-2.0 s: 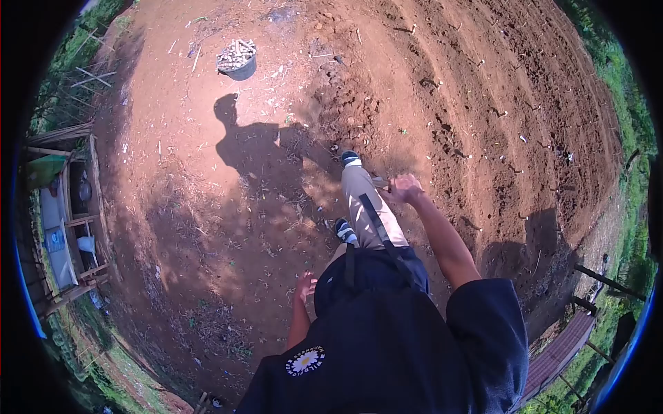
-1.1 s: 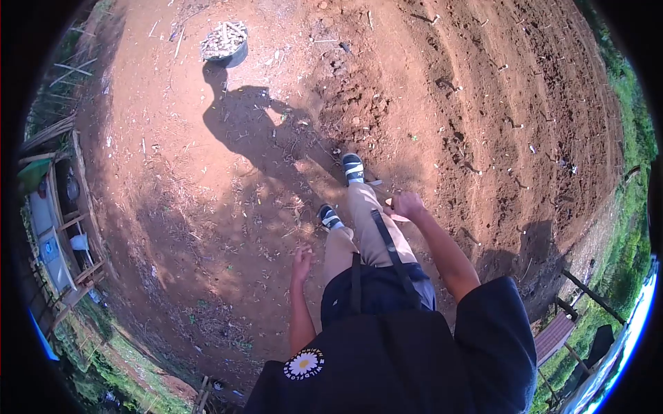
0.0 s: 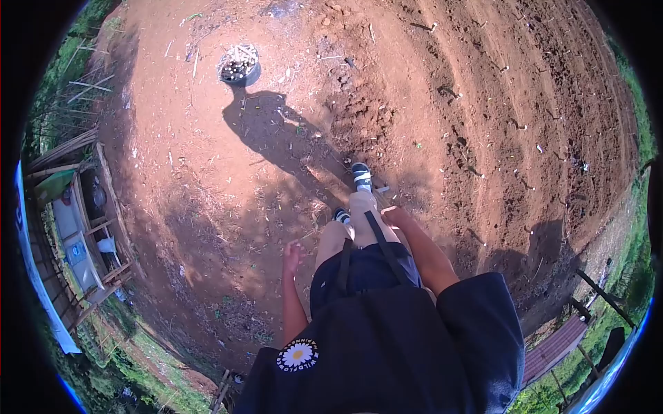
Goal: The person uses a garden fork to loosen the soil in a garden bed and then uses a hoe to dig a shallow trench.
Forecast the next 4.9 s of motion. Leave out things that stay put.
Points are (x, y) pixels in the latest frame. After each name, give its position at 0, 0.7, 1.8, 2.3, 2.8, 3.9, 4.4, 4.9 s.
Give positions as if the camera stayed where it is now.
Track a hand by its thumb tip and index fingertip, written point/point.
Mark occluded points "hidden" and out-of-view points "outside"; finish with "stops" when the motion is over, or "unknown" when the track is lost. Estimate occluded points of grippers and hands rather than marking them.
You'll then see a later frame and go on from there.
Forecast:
garden fork with wooden handle: (381, 202) (373, 202) (375, 242) (388, 252) (383, 236) (383, 279) (382, 277) (389, 273)
left hand: (298, 244)/(297, 241) (274, 261)/(272, 257) (291, 320)/(289, 314) (316, 352)/(315, 350) (331, 365)/(331, 363) (327, 357)/(328, 354) (313, 313)/(313, 309) (317, 301)/(317, 297)
right hand: (381, 216)/(385, 218) (379, 219)/(387, 218) (376, 245)/(388, 236) (387, 293)/(393, 291) (389, 296)/(391, 292) (391, 284)/(403, 276) stops

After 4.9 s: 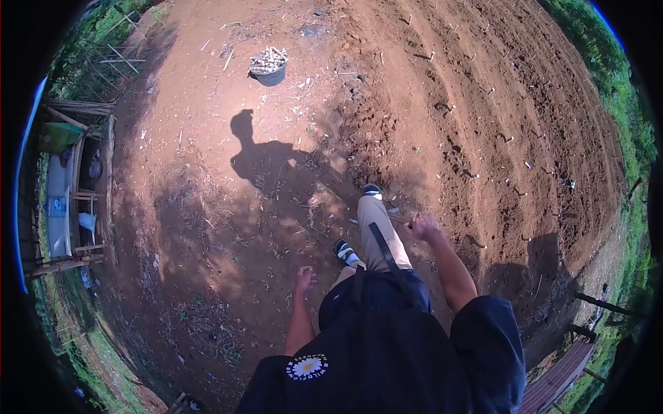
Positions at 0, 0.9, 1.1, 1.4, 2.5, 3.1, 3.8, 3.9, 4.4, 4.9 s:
garden fork with wooden handle: (401, 218) (398, 186) (396, 190) (395, 192) (397, 182) (386, 192) (389, 216) (391, 223) (396, 252) (396, 251)
left hand: (311, 268)/(311, 266) (325, 218)/(323, 218) (333, 219)/(331, 219) (314, 232)/(313, 232) (321, 207)/(318, 207) (294, 286)/(294, 285) (320, 321)/(319, 317) (322, 328)/(320, 324) (328, 356)/(327, 354) (328, 360)/(326, 357)
right hand: (405, 227)/(417, 224) (401, 198)/(410, 202) (398, 196)/(407, 199) (399, 198)/(408, 200) (392, 201)/(402, 204) (393, 195)/(400, 192) (395, 206)/(408, 205) (398, 221)/(410, 221) (400, 303)/(405, 301) (392, 281)/(400, 273)

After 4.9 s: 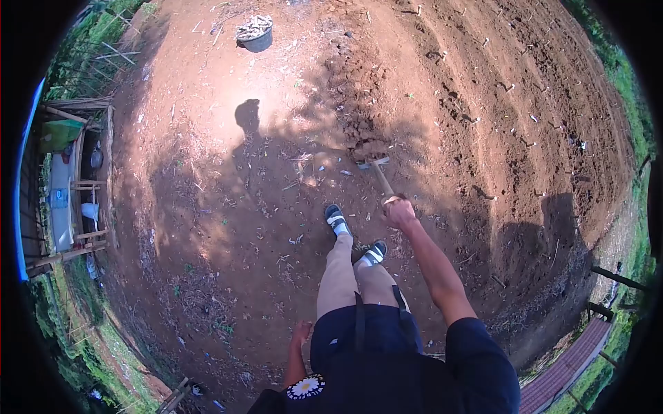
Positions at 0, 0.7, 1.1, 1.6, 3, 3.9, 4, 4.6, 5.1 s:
garden fork with wooden handle: (382, 180) (376, 184) (367, 181) (368, 148) (375, 164) (366, 146) (370, 148) (364, 169) (374, 210)
left hand: (310, 323)/(309, 321) (287, 277)/(289, 276) (284, 255)/(285, 254) (313, 295)/(314, 293) (273, 204)/(274, 203) (281, 184)/(281, 183) (273, 207)/(274, 205) (285, 289)/(285, 289) (344, 280)/(343, 278)
right hand: (380, 217)/(391, 209) (380, 208)/(395, 205) (370, 196)/(386, 189) (402, 153)/(419, 142) (374, 175)/(379, 176) (371, 149)/(382, 156) (372, 151)/(384, 157) (374, 177)/(389, 179) (371, 259)/(378, 263)

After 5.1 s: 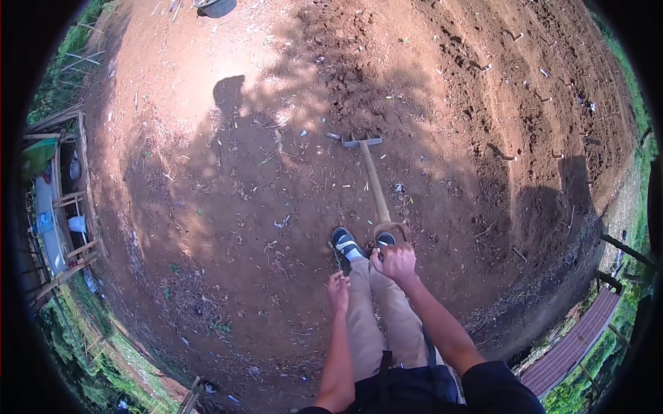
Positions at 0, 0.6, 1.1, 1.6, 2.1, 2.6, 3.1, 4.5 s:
garden fork with wooden handle: (375, 182) (375, 194) (381, 174) (388, 239) (395, 231) (406, 210) (423, 180) (410, 191)
left hand: (343, 277)/(342, 273) (323, 338)/(322, 337) (297, 342)/(298, 337) (290, 355)/(291, 349) (283, 336)/(284, 330) (283, 305)/(285, 300) (300, 290)/(301, 289) (352, 300)/(349, 292)
right hand: (378, 252)/(386, 256) (383, 280)/(389, 278) (405, 166)/(424, 160) (403, 233)/(428, 219) (405, 238)/(426, 219) (421, 227)/(439, 213) (434, 230)/(448, 223) (424, 205)/(438, 196)

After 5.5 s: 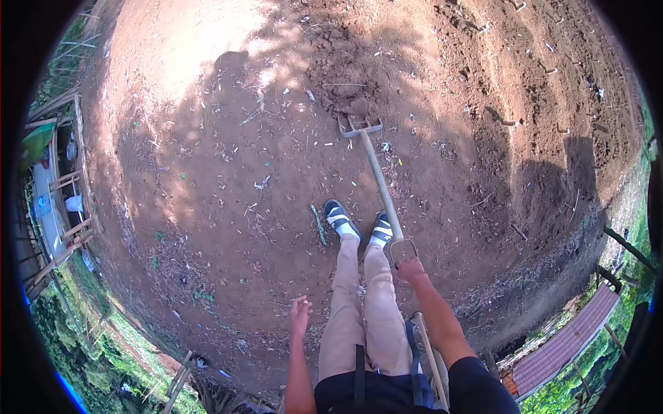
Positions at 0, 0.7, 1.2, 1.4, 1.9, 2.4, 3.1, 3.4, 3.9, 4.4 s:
garden fork with wooden handle: (379, 179) (372, 198) (372, 202) (372, 203) (404, 224) (431, 195) (405, 211) (410, 195) (407, 137) (369, 97)
left hand: (306, 302)/(305, 298) (248, 323)/(250, 314) (286, 343)/(287, 339) (273, 344)/(274, 339) (251, 296)/(252, 291) (270, 272)/(272, 269) (256, 317)/(258, 312) (254, 350)/(255, 346) (240, 295)/(241, 288) (225, 281)/(227, 270)
right hand: (391, 273)/(400, 269) (401, 165)/(432, 163) (364, 174)/(402, 163) (374, 189)/(410, 176) (402, 261)/(430, 243) (435, 273)/(452, 271) (411, 284)/(425, 279) (411, 220)/(428, 207) (400, 153)/(426, 150) (343, 74)/(371, 74)

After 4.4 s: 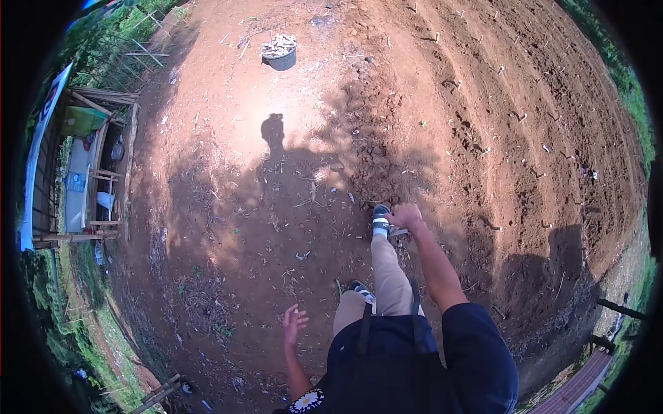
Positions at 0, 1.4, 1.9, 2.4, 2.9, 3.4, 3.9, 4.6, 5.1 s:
garden fork with wooden handle: (395, 228) (401, 281) (402, 284) (400, 302) (400, 295) (406, 305) (406, 344) (398, 341) (399, 328)
left hand: (296, 311)/(296, 306) (343, 388)/(341, 384) (348, 396)/(346, 392) (346, 405)/(345, 402) (344, 412)/(343, 409) (335, 407)/(330, 402) (331, 406)/(328, 402) (324, 383)/(322, 378) (328, 367)/(328, 365)
right hand: (384, 215)/(398, 213) (400, 287)/(405, 280) (400, 288)/(402, 280) (399, 333)/(404, 334) (398, 352)/(404, 343) (401, 339)/(411, 334) (406, 336)/(422, 329) stops

